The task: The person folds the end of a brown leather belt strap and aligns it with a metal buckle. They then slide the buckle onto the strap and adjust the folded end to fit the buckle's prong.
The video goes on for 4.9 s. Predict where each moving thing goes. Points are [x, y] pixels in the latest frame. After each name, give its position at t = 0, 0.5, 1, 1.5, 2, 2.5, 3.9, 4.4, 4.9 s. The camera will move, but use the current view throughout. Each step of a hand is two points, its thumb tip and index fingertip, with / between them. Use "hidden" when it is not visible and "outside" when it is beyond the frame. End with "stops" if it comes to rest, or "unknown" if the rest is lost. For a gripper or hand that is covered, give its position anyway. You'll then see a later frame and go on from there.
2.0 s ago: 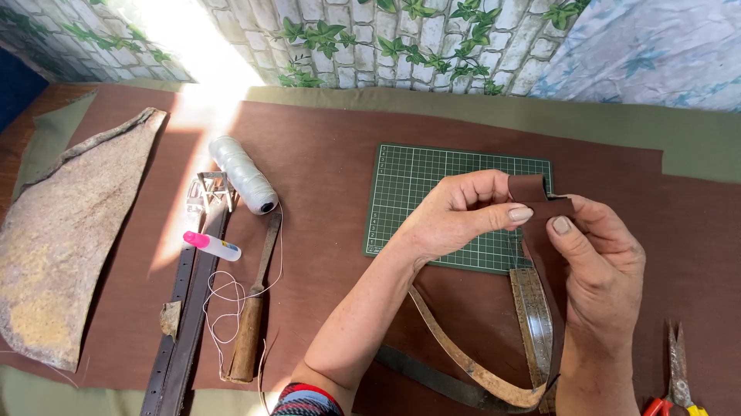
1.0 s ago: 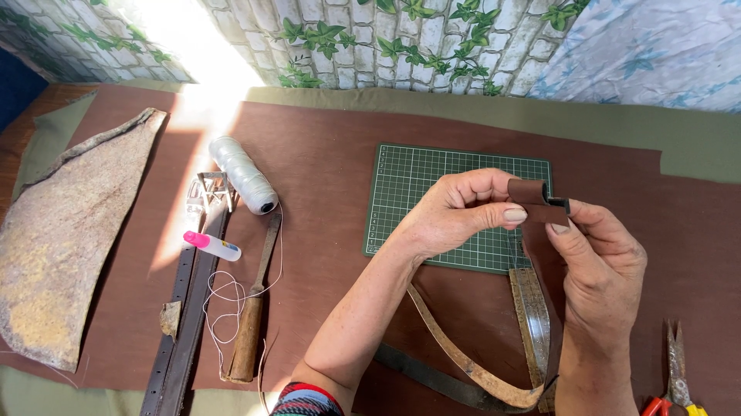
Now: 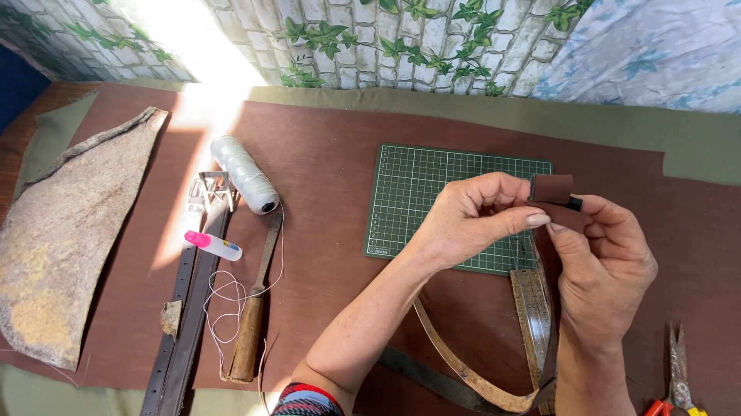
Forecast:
left hand: [539, 217]/[516, 220] [537, 205]/[517, 216] [535, 208]/[527, 212] [536, 209]/[514, 214] [542, 217]/[530, 219] [538, 212]/[527, 214] [519, 178]/[544, 184] [546, 212]/[542, 215] [536, 207]/[534, 211]
right hand: [552, 218]/[574, 199] [556, 220]/[572, 193] [560, 215]/[576, 202] [572, 218]/[575, 207] [581, 211]/[576, 200] [565, 206]/[566, 195] [574, 209]/[574, 206] [562, 213]/[568, 200] [583, 212]/[573, 192]

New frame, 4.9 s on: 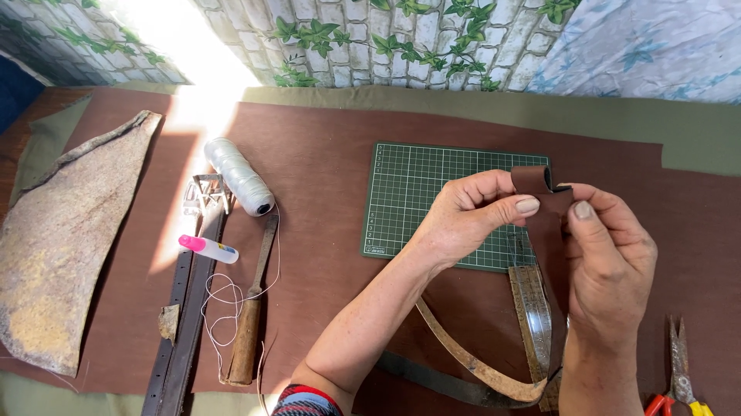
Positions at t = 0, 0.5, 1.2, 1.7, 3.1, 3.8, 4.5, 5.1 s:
short brown leather keeper strip: [551, 201] [550, 204] [574, 197] [515, 193] [501, 196] [491, 197] [491, 204] [487, 204]
left hand: [531, 204]/[529, 208] [530, 205]/[536, 203] [544, 229]/[539, 174] [533, 204]/[536, 184] [520, 202]/[537, 191] [530, 204]/[523, 211] [527, 219]/[545, 206] [522, 221]/[534, 210]
right hand: [578, 207]/[569, 188] [553, 220]/[569, 192] [556, 211]/[568, 194] [560, 209]/[571, 189] [559, 212]/[571, 189] [542, 216]/[557, 191] [542, 234]/[560, 218] [536, 234]/[558, 213]

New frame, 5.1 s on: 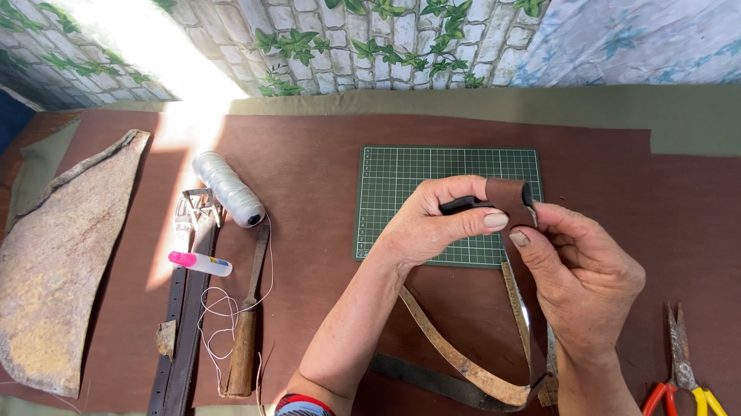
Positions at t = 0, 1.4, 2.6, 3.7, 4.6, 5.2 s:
short brown leather keeper strip: [465, 203] [509, 197] [531, 211] [540, 200] [534, 209] [531, 207]
left hand: [500, 218]/[512, 206] [502, 203]/[513, 186] [506, 204]/[507, 205] [514, 210]/[508, 212] [515, 209]/[526, 193] [513, 205]/[519, 185]
right hand: [517, 230]/[538, 207] [531, 210]/[546, 199] [515, 213]/[529, 198] [550, 201]/[563, 169] [553, 197]/[542, 188] [548, 196]/[529, 188]

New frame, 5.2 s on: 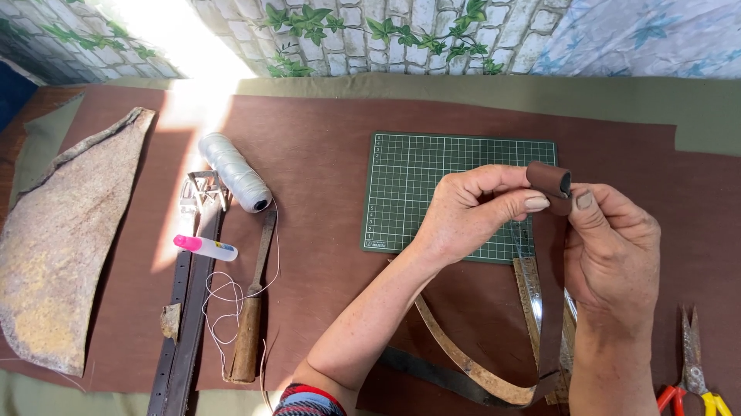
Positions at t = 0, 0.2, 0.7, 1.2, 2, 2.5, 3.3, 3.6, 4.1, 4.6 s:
long brown leather strap: [527, 395] [528, 394] [540, 379] [539, 381] outside [528, 364] [489, 317] [535, 321] [542, 317] [543, 317]
short brown leather keeper strip: [558, 203] [558, 205] [554, 201] [559, 198] hidden hidden hidden hidden [600, 191] [604, 194]
left hand: [539, 201]/[546, 180] [538, 203]/[545, 185] [537, 206]/[533, 198] [542, 205]/[526, 191] outside/[548, 412] outside [507, 227]/[508, 220] [567, 202]/[572, 182] [590, 195]/[592, 180] [595, 196]/[581, 197]
right hand: [577, 192]/[556, 183] [574, 195]/[560, 185] [569, 195]/[552, 196] [560, 203]/[562, 197] outside [556, 186]/[560, 196] [534, 193]/[533, 195] [600, 193]/[594, 189] [602, 199]/[603, 193] [604, 205]/[610, 191]

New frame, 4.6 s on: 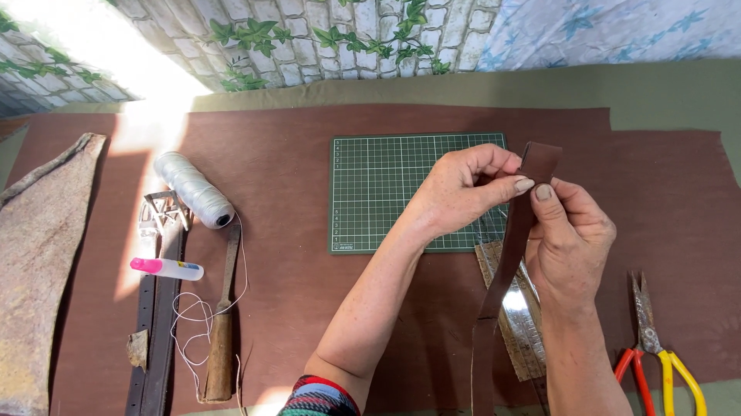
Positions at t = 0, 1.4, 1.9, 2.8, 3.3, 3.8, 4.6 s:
left hand: [525, 182]/[513, 184] [522, 196]/[518, 176] [522, 186]/[504, 186] [529, 198]/[527, 175] [534, 189]/[529, 183] [531, 187]/[509, 189] [531, 191]/[527, 184]

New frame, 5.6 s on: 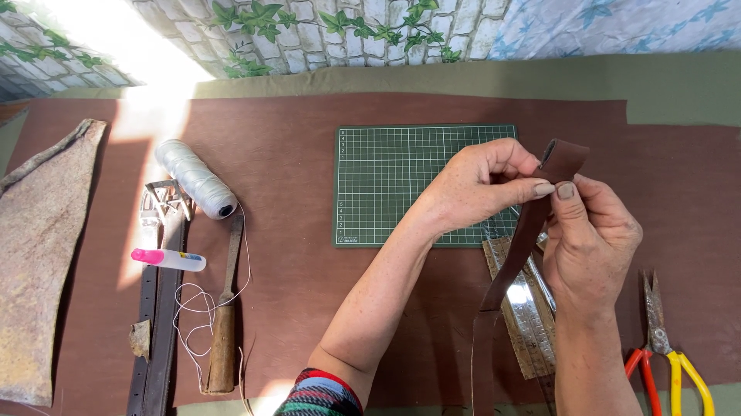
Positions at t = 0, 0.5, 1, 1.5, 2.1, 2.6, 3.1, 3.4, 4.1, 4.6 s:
long brown leather strap: [496, 296] [487, 291] [481, 290] [482, 291] [486, 291] [494, 292] [495, 294] [499, 295] [504, 293] [506, 294]
short brown leather keeper strip: [552, 176] [540, 182] [528, 182] [528, 184] [536, 178] [543, 178] [546, 179] [553, 173] [549, 168] [549, 166]
left hand: [548, 188]/[531, 184] [544, 167]/[550, 151] [537, 155]/[540, 151] [535, 152]/[539, 158] [545, 172]/[530, 175] [540, 195]/[538, 167] [542, 197]/[541, 172] [551, 185]/[552, 163] [546, 179]/[546, 167] [545, 177]/[544, 167]
right hand: [561, 185]/[561, 178] [541, 191]/[541, 177] [532, 194]/[540, 179] [533, 194]/[538, 181] [543, 184]/[541, 170] [554, 182]/[557, 175] [557, 181]/[559, 178] [563, 180]/[563, 176] [562, 182]/[563, 166] [562, 180]/[569, 162]

